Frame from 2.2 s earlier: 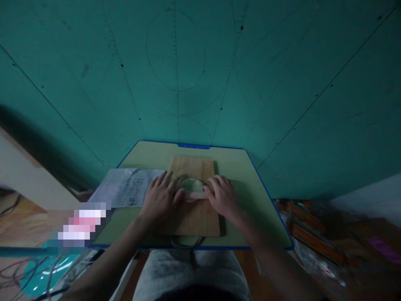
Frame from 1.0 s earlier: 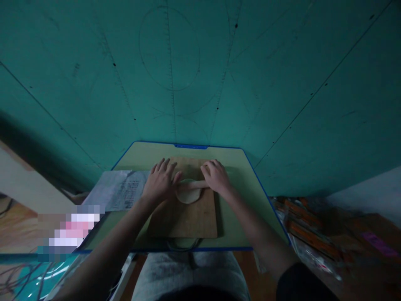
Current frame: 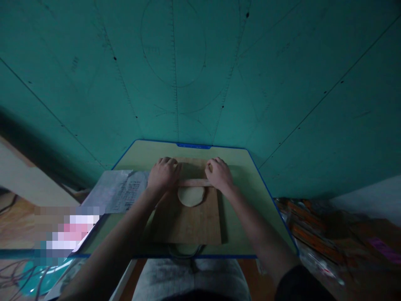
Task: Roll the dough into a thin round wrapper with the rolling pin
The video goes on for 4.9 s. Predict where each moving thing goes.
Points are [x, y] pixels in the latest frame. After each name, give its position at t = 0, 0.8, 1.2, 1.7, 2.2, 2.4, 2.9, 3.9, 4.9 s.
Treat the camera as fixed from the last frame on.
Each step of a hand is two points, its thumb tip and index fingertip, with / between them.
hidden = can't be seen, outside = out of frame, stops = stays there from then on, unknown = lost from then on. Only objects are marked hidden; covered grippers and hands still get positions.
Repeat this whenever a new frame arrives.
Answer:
wooden rolling pin: [191, 182] [191, 181] [192, 196] [191, 186] [190, 194] [190, 187] [189, 193] [191, 184] [191, 189]
left hand: [180, 165]/[177, 167] [184, 168]/[179, 169] [184, 200]/[183, 186] [185, 179]/[181, 170] [186, 201]/[182, 183] [186, 189]/[181, 175] [173, 196]/[176, 193] [185, 185]/[180, 173] [187, 202]/[180, 184]
right hand: [208, 167]/[206, 169] [203, 168]/[205, 171] [203, 198]/[205, 190] [202, 178]/[206, 172] [200, 200]/[205, 183] [199, 189]/[204, 177] [208, 195]/[205, 190] [202, 189]/[207, 173] [202, 201]/[207, 182]

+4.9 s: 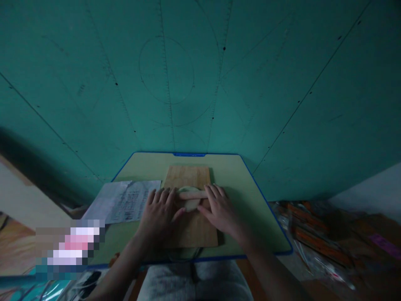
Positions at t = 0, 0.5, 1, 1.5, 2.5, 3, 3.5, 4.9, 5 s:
left hand: [184, 207]/[177, 190] [182, 203]/[179, 187] [181, 200]/[177, 194] [177, 198]/[176, 195] [188, 176]/[190, 178] [200, 168]/[198, 159] [190, 155]/[201, 153] [198, 202]/[195, 202] [198, 203]/[195, 202]
right hand: [198, 206]/[202, 187] [197, 204]/[203, 191] [198, 201]/[202, 194] [202, 195]/[203, 197] [211, 168]/[212, 183] [198, 177]/[189, 165] [190, 165]/[184, 155] [194, 194]/[193, 194] [195, 194]/[193, 194]

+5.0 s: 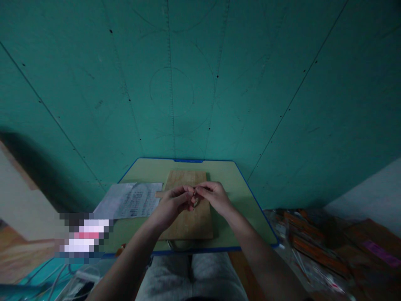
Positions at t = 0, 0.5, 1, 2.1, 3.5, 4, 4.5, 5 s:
left hand: [196, 194]/[193, 196] [194, 194]/[192, 196] [194, 192]/[191, 197] [193, 194]/[191, 196] [185, 188]/[182, 186] [182, 185]/[179, 187] [173, 194]/[172, 196] [178, 196]/[177, 195]
right hand: [193, 189]/[192, 190] [192, 190]/[189, 194] [189, 188]/[188, 193] [190, 192]/[190, 192] [197, 181]/[199, 181] [206, 180]/[203, 178] [200, 193]/[201, 193] [198, 196]/[200, 186]

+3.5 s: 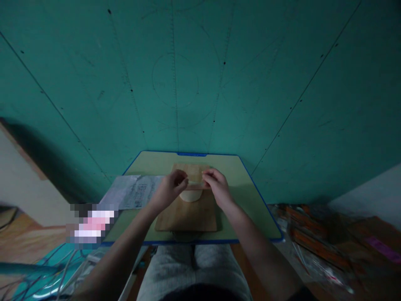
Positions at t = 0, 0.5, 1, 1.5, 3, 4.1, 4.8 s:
wooden rolling pin: [193, 187] [193, 186] [191, 186] [191, 187] [191, 188] [193, 189] [200, 194]
left hand: [189, 181]/[186, 179] [186, 178]/[183, 180] [177, 187]/[176, 188] [182, 189]/[181, 188] [176, 174]/[175, 176] [177, 177]/[178, 179] [183, 184]/[185, 186]
right hand: [202, 174]/[203, 174] [211, 173]/[207, 171] [204, 186]/[205, 186] [202, 190]/[203, 179] [209, 173]/[207, 175] [210, 177]/[210, 179] [217, 187]/[215, 186]

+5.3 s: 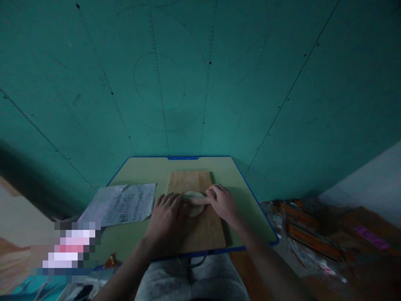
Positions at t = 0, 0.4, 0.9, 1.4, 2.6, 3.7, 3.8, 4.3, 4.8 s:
wooden rolling pin: [192, 201] [192, 195] [192, 197] [191, 213] [191, 198] [192, 194] [191, 197] [191, 208] [191, 196]
left hand: [183, 205]/[185, 202] [185, 191]/[182, 182] [185, 198]/[181, 187] [181, 222]/[181, 205] [184, 207]/[179, 191] [182, 193]/[178, 186] [182, 199]/[179, 192] [178, 215]/[180, 208] [184, 192]/[177, 184]
right hand: [209, 191]/[207, 193] [205, 180]/[204, 182] [203, 185]/[204, 186] [204, 210]/[203, 198] [203, 193]/[204, 183] [202, 186]/[203, 185] [203, 189]/[203, 190] [206, 217]/[203, 200] [202, 187]/[200, 185]

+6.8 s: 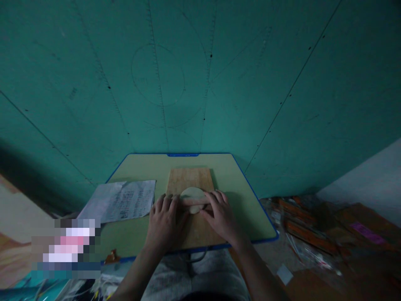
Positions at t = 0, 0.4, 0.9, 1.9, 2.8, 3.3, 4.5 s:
left hand: [185, 210]/[180, 198] [186, 203]/[178, 197] [185, 204]/[179, 196] [192, 211]/[178, 193] [190, 208]/[179, 195] [183, 196]/[181, 187] [183, 206]/[179, 191]
right hand: [204, 210]/[203, 195] [200, 203]/[203, 193] [197, 205]/[203, 192] [199, 212]/[203, 192] [199, 208]/[201, 193] [205, 192]/[203, 186] [203, 194]/[203, 186]

